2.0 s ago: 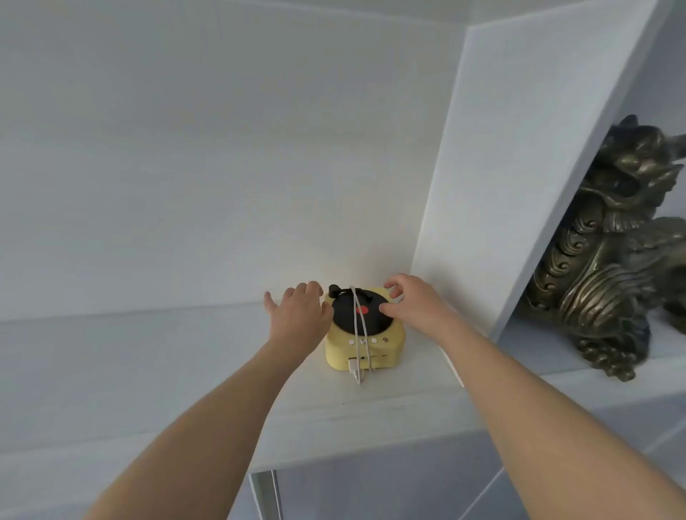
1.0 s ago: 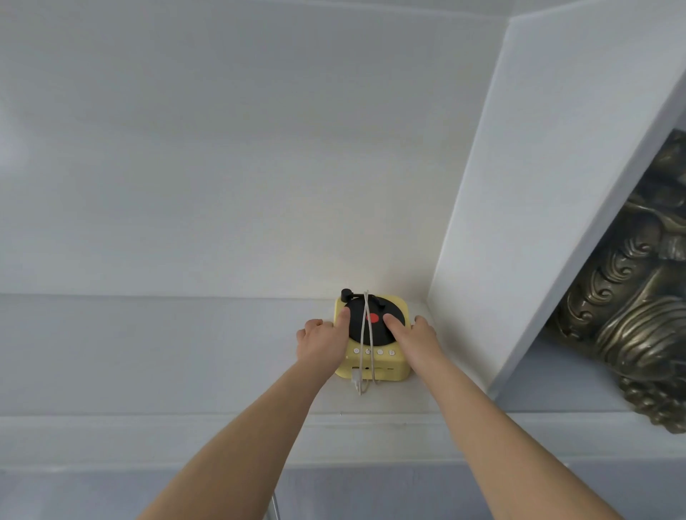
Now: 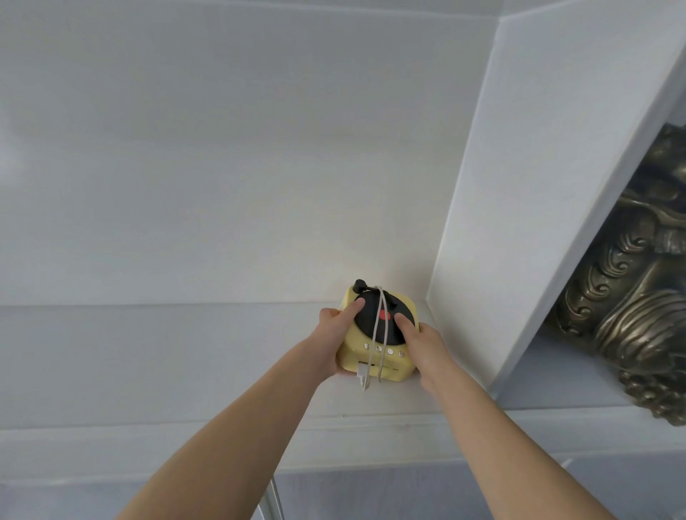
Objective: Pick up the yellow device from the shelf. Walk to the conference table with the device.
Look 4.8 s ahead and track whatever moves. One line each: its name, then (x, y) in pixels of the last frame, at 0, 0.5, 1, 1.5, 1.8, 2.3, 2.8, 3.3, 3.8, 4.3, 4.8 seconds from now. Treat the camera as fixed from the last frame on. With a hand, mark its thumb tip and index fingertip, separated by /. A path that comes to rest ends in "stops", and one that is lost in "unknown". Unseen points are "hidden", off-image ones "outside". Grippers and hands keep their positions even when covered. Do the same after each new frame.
yellow record-player-style speaker with wrapped white cable: (378, 332) (378, 330) (374, 329) (377, 324) (375, 326) (369, 328) (385, 367) outside outside outside hidden
left hand: (362, 300)/(351, 318) (365, 310)/(355, 321) (357, 313)/(369, 328) (358, 307)/(373, 322) (357, 304)/(363, 318) (353, 304)/(367, 322) (367, 333)/(382, 353) (436, 482)/(451, 507) outside outside unknown
right hand: (396, 314)/(392, 326) (395, 311)/(392, 326) (385, 306)/(388, 322) (386, 303)/(391, 321) (383, 301)/(382, 317) (380, 308)/(382, 322) (401, 339)/(398, 353) (487, 496)/(474, 493) outside outside unknown

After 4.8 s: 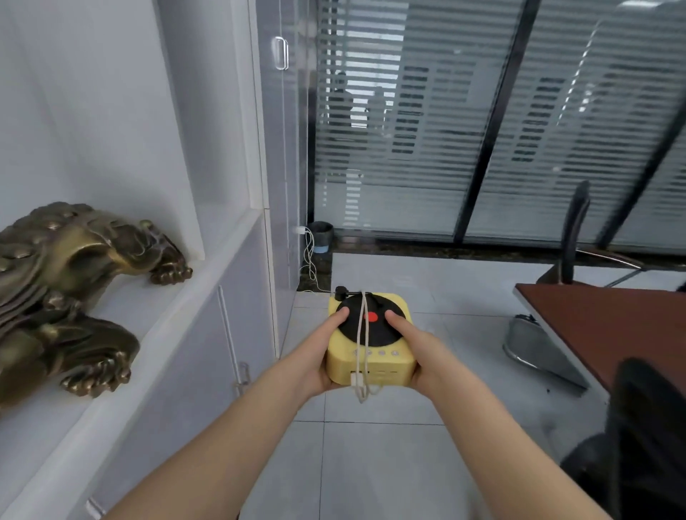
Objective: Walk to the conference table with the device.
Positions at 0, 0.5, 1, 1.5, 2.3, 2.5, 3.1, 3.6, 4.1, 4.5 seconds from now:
yellow record-player-style speaker with wrapped white cable: (370, 338) (399, 283) (411, 246) (404, 215) (426, 193) (430, 189) (432, 175) (444, 167) (471, 162) (485, 163)
left hand: (353, 308)/(366, 328) (391, 256)/(400, 275) (404, 225)/(410, 240) (399, 198)/(403, 208) (423, 179)/(425, 190) (427, 176)/(429, 186) (431, 165)/(432, 172) (443, 159)/(444, 166) (471, 153)/(471, 161) (486, 154)/(486, 162)
right hand: (379, 313)/(381, 330) (407, 262)/(408, 281) (417, 233)/(417, 250) (410, 205)/(411, 220) (431, 184)/(431, 196) (434, 180)/(434, 192) (437, 168)/(437, 178) (449, 162)/(448, 170) (476, 156)/(476, 164) (491, 157)/(490, 164)

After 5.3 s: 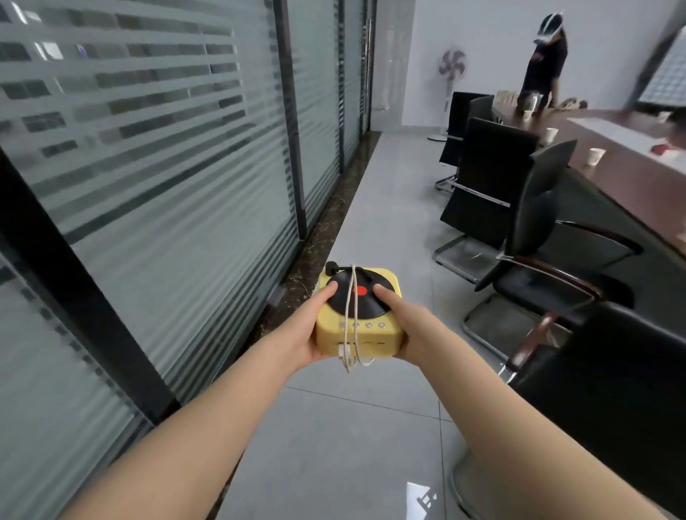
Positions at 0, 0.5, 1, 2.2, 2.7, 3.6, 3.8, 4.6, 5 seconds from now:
yellow record-player-style speaker with wrapped white cable: (359, 311) (387, 222) (392, 192) (401, 139) (398, 134) (396, 119) (401, 115) (399, 108) (395, 104)
left hand: (343, 281)/(358, 299) (377, 201)/(386, 216) (384, 173)/(392, 184) (395, 126)/(400, 134) (393, 123)/(398, 130) (393, 110)/(396, 116) (398, 106)/(401, 112) (396, 100)/(399, 104) (392, 96)/(394, 100)
right hand: (367, 284)/(372, 303) (393, 206)/(396, 225) (397, 172)/(398, 192) (407, 128)/(406, 141) (403, 124)/(401, 136) (400, 111)/(400, 120) (405, 108)/(404, 117) (403, 102)/(402, 110) (398, 99)/(398, 106)

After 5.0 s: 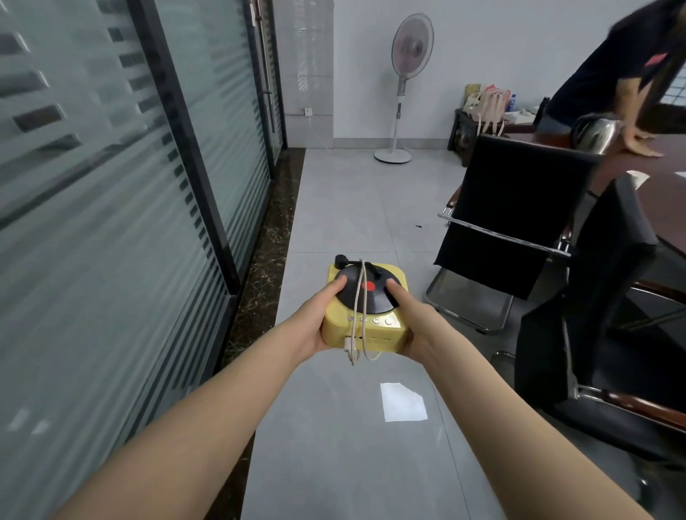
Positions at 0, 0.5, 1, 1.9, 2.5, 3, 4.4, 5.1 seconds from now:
yellow record-player-style speaker with wrapped white cable: (367, 307) (359, 225) (347, 184) (332, 135) (341, 110) (342, 101) (380, 86) (405, 80)
left hand: (349, 276)/(361, 290) (346, 202)/(356, 215) (336, 162)/(346, 172) (324, 120)/(330, 128) (335, 97)/(339, 104) (337, 89)/(340, 96) (378, 76)/(380, 82) (403, 72)/(406, 79)
right hand: (380, 278)/(378, 299) (367, 206)/(365, 226) (352, 167)/(351, 185) (338, 125)/(337, 139) (347, 103)/(345, 113) (347, 92)/(346, 103) (386, 80)/(386, 91) (410, 74)/(409, 84)

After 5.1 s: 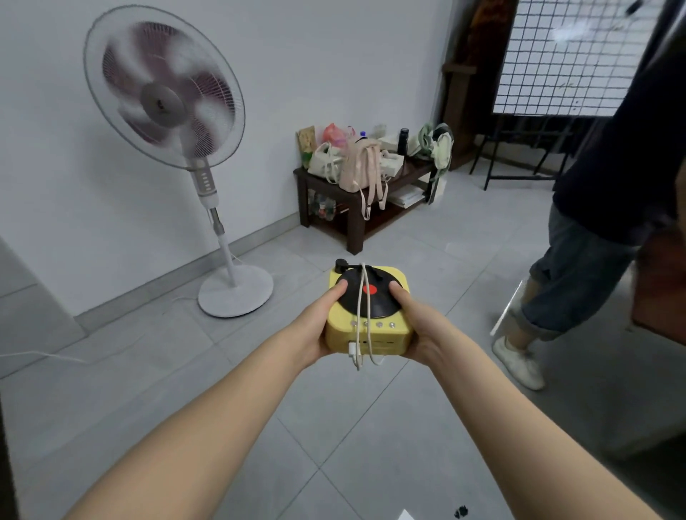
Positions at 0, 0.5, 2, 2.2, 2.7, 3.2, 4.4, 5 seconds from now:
yellow record-player-style speaker with wrapped white cable: (369, 310) (372, 242) (404, 137) (413, 133) (440, 124) (461, 116) (524, 106) (560, 109)
left hand: (349, 282)/(364, 298) (360, 216)/(371, 231) (399, 126)/(403, 133) (409, 121)/(412, 129) (437, 110)/(441, 118) (459, 104)/(462, 113) (524, 96)/(524, 103) (562, 99)/(562, 108)
right hand: (382, 283)/(379, 306) (385, 221)/(379, 238) (413, 129)/(408, 138) (421, 124)/(417, 134) (448, 115)/(445, 127) (470, 108)/(465, 119) (533, 99)/(529, 112) (568, 102)/(564, 113)

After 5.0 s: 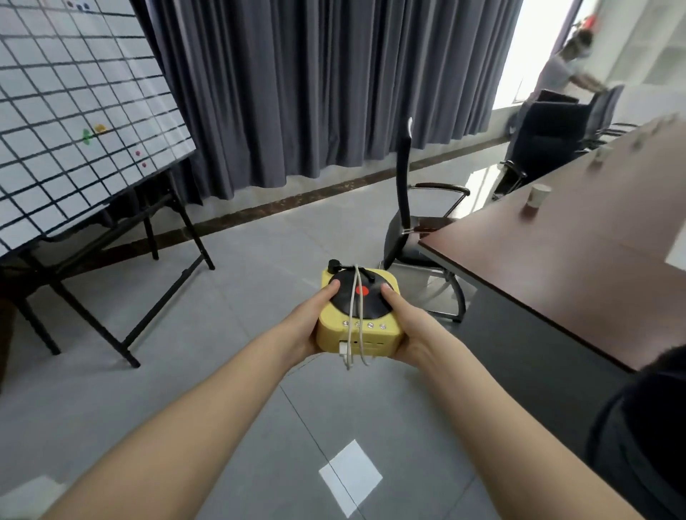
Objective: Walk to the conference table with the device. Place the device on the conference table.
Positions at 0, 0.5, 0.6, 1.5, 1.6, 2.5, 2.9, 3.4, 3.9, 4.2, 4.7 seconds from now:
yellow record-player-style speaker with wrapped white cable: (360, 311) (392, 255) (403, 249) (491, 203) (500, 199) (563, 194) (609, 203) (681, 224) outside outside outside
left hand: (342, 283)/(353, 299) (383, 226)/(389, 246) (393, 222)/(398, 240) (487, 178)/(491, 193) (496, 177)/(499, 190) (564, 174)/(567, 190) (611, 182)/(611, 198) (680, 208)/(676, 225) outside outside outside/(673, 242)
right hand: (374, 286)/(368, 306) (409, 235)/(404, 257) (420, 231)/(415, 252) (509, 190)/(501, 208) (518, 188)/(509, 206) (583, 185)/(572, 199) (631, 193)/(618, 207) outside outside outside outside

